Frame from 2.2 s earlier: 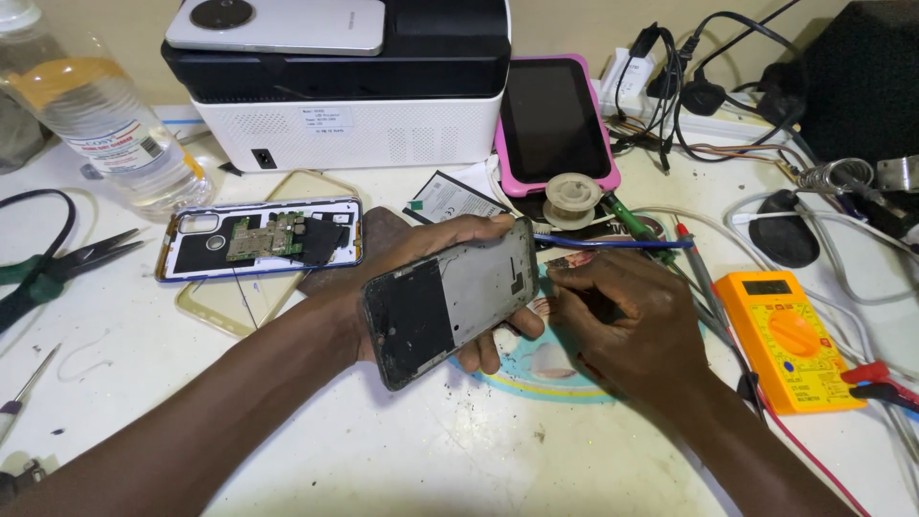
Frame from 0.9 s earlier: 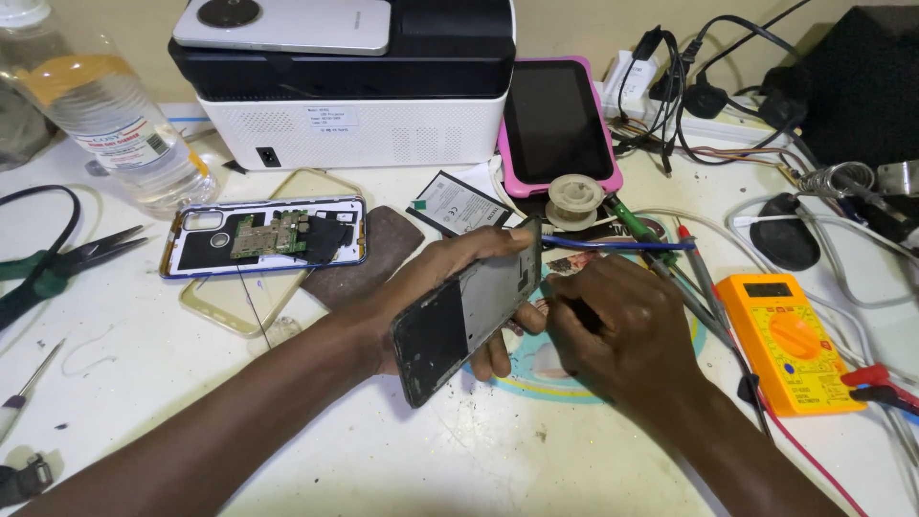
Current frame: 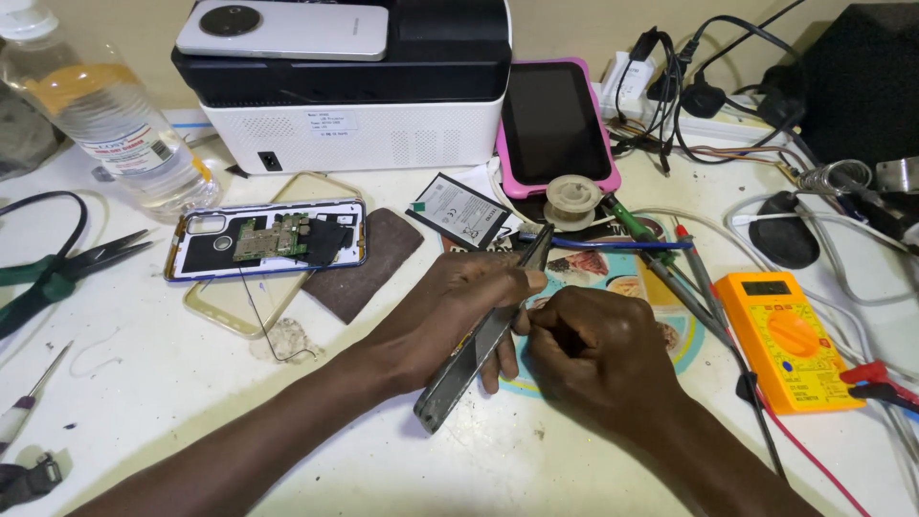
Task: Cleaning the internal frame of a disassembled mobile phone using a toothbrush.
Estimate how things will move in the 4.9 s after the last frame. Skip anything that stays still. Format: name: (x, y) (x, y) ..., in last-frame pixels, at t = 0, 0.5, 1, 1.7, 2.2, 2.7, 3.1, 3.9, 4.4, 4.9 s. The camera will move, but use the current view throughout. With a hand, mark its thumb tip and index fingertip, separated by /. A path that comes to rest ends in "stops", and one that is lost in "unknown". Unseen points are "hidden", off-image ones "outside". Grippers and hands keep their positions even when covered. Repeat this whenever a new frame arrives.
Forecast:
grey and black phone frame: (485, 330) (469, 310) (467, 309) (467, 310) (478, 321) stops
tiny metal scraping blade: (523, 307) (544, 267) (538, 270) (537, 273) (523, 298) (540, 269) (540, 271) (540, 275) (527, 290) (534, 284)
left hand: (540, 278)/(521, 315) (527, 245)/(518, 283) (516, 236)/(517, 315) (520, 238)/(517, 313) (525, 267)/(535, 294) (521, 266)/(539, 283) (520, 265)/(539, 280) (520, 269)/(540, 290) (523, 270)/(537, 296) (536, 260)/(517, 301)
right hand: (544, 328)/(550, 352) (552, 282)/(554, 278) (545, 285)/(541, 284) (546, 289)/(546, 296) (531, 314)/(526, 321) (552, 290)/(551, 290) (546, 286)/(545, 289) (542, 289)/(541, 297) (535, 305)/(537, 314) (533, 298)/(543, 310)

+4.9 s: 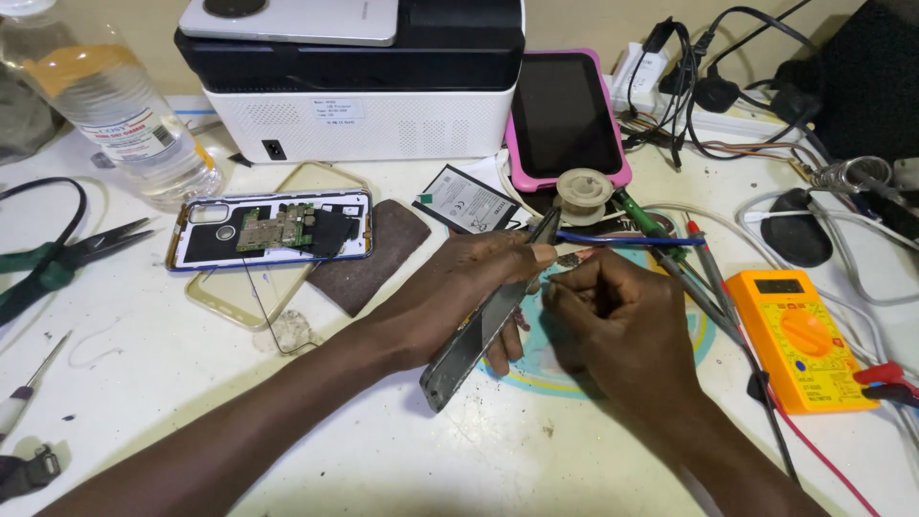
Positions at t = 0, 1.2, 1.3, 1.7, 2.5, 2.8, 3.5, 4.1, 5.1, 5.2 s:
grey and black phone frame: (490, 310) (491, 312) (491, 313) (490, 316) (495, 315) (490, 322) (493, 329) (498, 331) (497, 344) (498, 343)
tiny metal scraping blade: (546, 279) (541, 280) (539, 282) (530, 294) (519, 325) (548, 284) (539, 283) (538, 284) (540, 281) (543, 276)
left hand: (554, 253)/(531, 295) (553, 252)/(530, 296) (553, 252)/(531, 295) (553, 256)/(538, 300) (560, 251)/(532, 298) (516, 271)/(493, 286) (515, 290)/(512, 292) (519, 288)/(499, 286) (520, 292)/(533, 301) (517, 288)/(529, 302)
right hand: (545, 293)/(555, 305) (544, 294)/(557, 309) (544, 295)/(556, 311) (546, 314)/(552, 335) (521, 340)/(537, 365) (551, 298)/(560, 313) (547, 296)/(545, 298) (546, 295)/(546, 304) (544, 287)/(551, 301) (550, 281)/(553, 288)

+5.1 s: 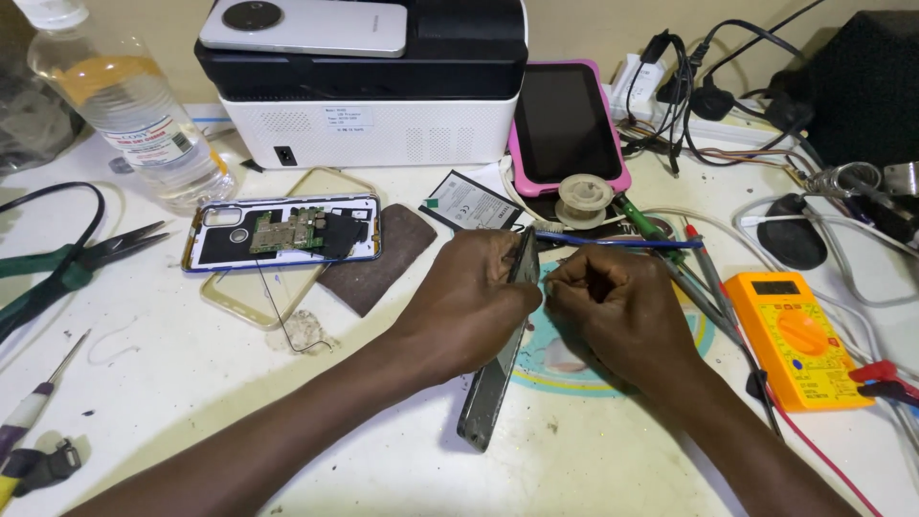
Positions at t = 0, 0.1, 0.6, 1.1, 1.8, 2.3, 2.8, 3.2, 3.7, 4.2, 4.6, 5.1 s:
tiny metal scraping blade: (543, 280) (545, 275) (543, 266) (542, 279) (543, 293) hidden hidden hidden (525, 341) (514, 365) (529, 332) (529, 330)
left hand: (523, 289)/(536, 298) (521, 286)/(532, 299) (517, 284)/(521, 297) (518, 284)/(522, 296) (523, 279)/(520, 296) (522, 282)/(523, 294) (516, 282)/(526, 285) (523, 287)/(509, 278) (519, 295)/(491, 277) (521, 296)/(495, 283) (519, 295)/(488, 277) (518, 295)/(490, 277)
right hand: (546, 285)/(553, 299) (552, 280)/(555, 287) (554, 275)/(549, 275) (550, 284)/(545, 290) (549, 305)/(555, 318) (547, 305)/(556, 317) (547, 312)/(551, 324) (544, 323)/(551, 340) (536, 359)/(555, 378) (532, 384)/(551, 400) (536, 348)/(547, 366) (534, 347)/(543, 365)

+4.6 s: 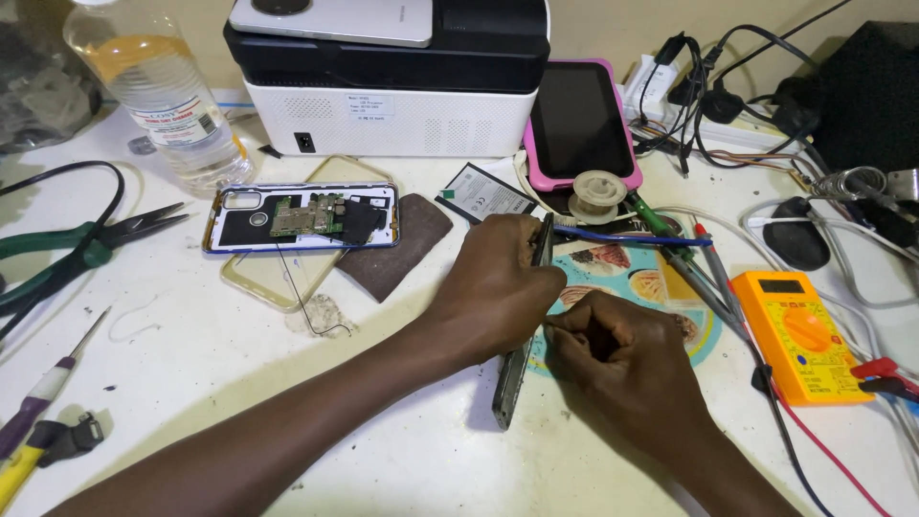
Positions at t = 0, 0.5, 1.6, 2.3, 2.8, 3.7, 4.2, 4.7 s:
tiny metal scraping blade: (546, 320) (546, 319) (532, 355) (527, 381) (518, 411) (510, 429) (504, 431) (530, 365)
right hand: (552, 336)/(563, 354) (551, 336)/(559, 353) (543, 378)/(568, 392) (538, 399)/(565, 417) (527, 423)/(554, 447) (525, 449)/(544, 468) (522, 449)/(514, 461) (539, 381)/(548, 393)

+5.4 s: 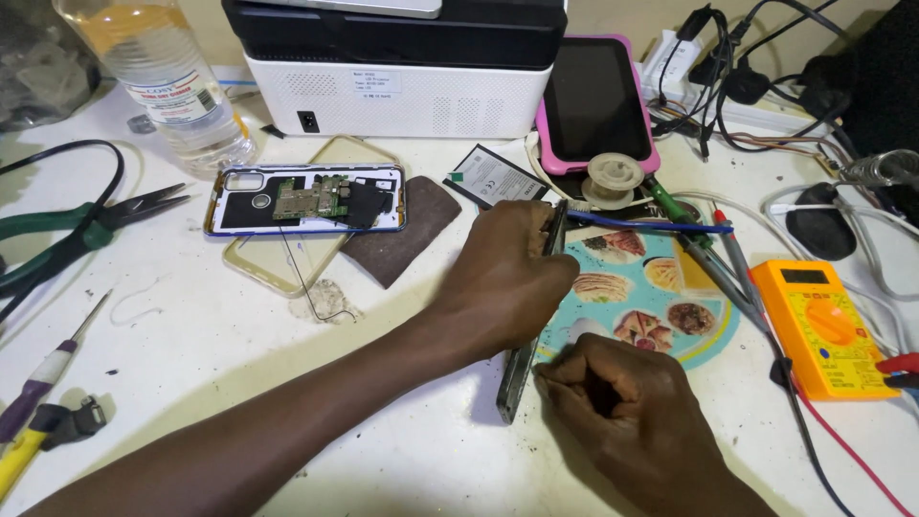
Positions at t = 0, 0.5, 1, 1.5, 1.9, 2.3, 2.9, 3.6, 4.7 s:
tiny metal scraping blade: (536, 368) (554, 321) (550, 331) (546, 343) (542, 352) hidden hidden hidden (572, 256)
left hand: (549, 273)/(522, 255) (550, 272)/(528, 257) (554, 276)/(526, 254) (554, 276)/(527, 257) (552, 274)/(523, 255) (549, 275)/(526, 254) (553, 267)/(550, 266) (550, 273)/(531, 261) (564, 257)/(564, 270)
right hand: (548, 385)/(574, 410) (563, 333)/(579, 348) (567, 310)/(576, 323) (569, 315)/(574, 329) (557, 370)/(583, 394) (574, 299)/(584, 312) (583, 277)/(579, 286) (573, 301)/(571, 317) (583, 263)/(580, 263)

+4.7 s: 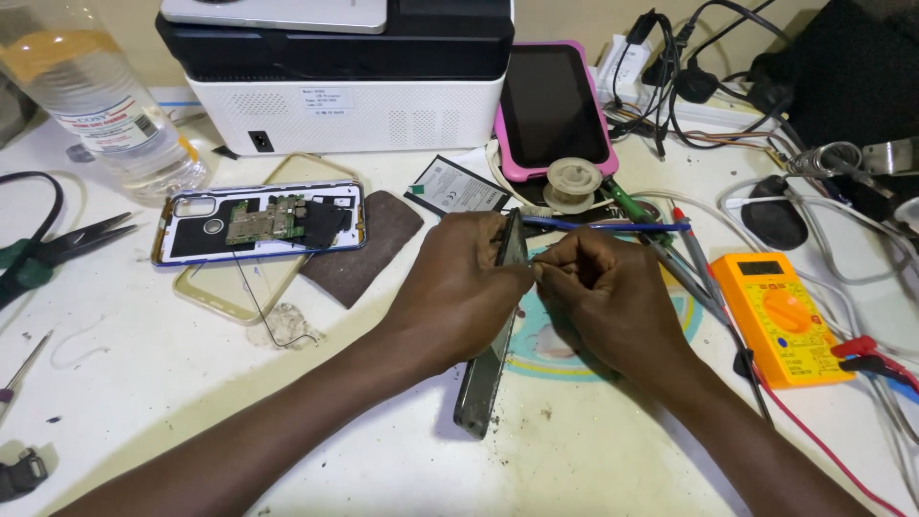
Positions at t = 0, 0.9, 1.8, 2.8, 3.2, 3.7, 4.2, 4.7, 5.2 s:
grey and black phone frame: (492, 325) (493, 325) (494, 322) (493, 325) (492, 325) (492, 326) (479, 298) (467, 265) (460, 253)
blue toothbrush: (607, 227) (607, 227) (607, 227) (607, 227) (607, 227) (607, 227) (607, 227) (599, 229) (587, 225)
tiny metal scraping blade: (531, 261) (531, 285) (532, 265) (533, 267) (523, 299) (504, 376) hidden hidden hidden
left hand: (520, 264)/(521, 277) (514, 266)/(516, 279) (516, 258)/(516, 272) (512, 266)/(516, 277) (512, 265)/(514, 279) (512, 281)/(481, 277) (498, 248)/(471, 253) (483, 220)/(477, 224) (478, 201)/(475, 201)
right hand: (542, 268)/(540, 268) (541, 290)/(533, 297) (538, 271)/(532, 274) (545, 275)/(537, 279) (540, 304)/(534, 314) (519, 392)/(523, 409) (559, 247)/(543, 246) (625, 242)/(627, 220) (599, 240)/(593, 227)

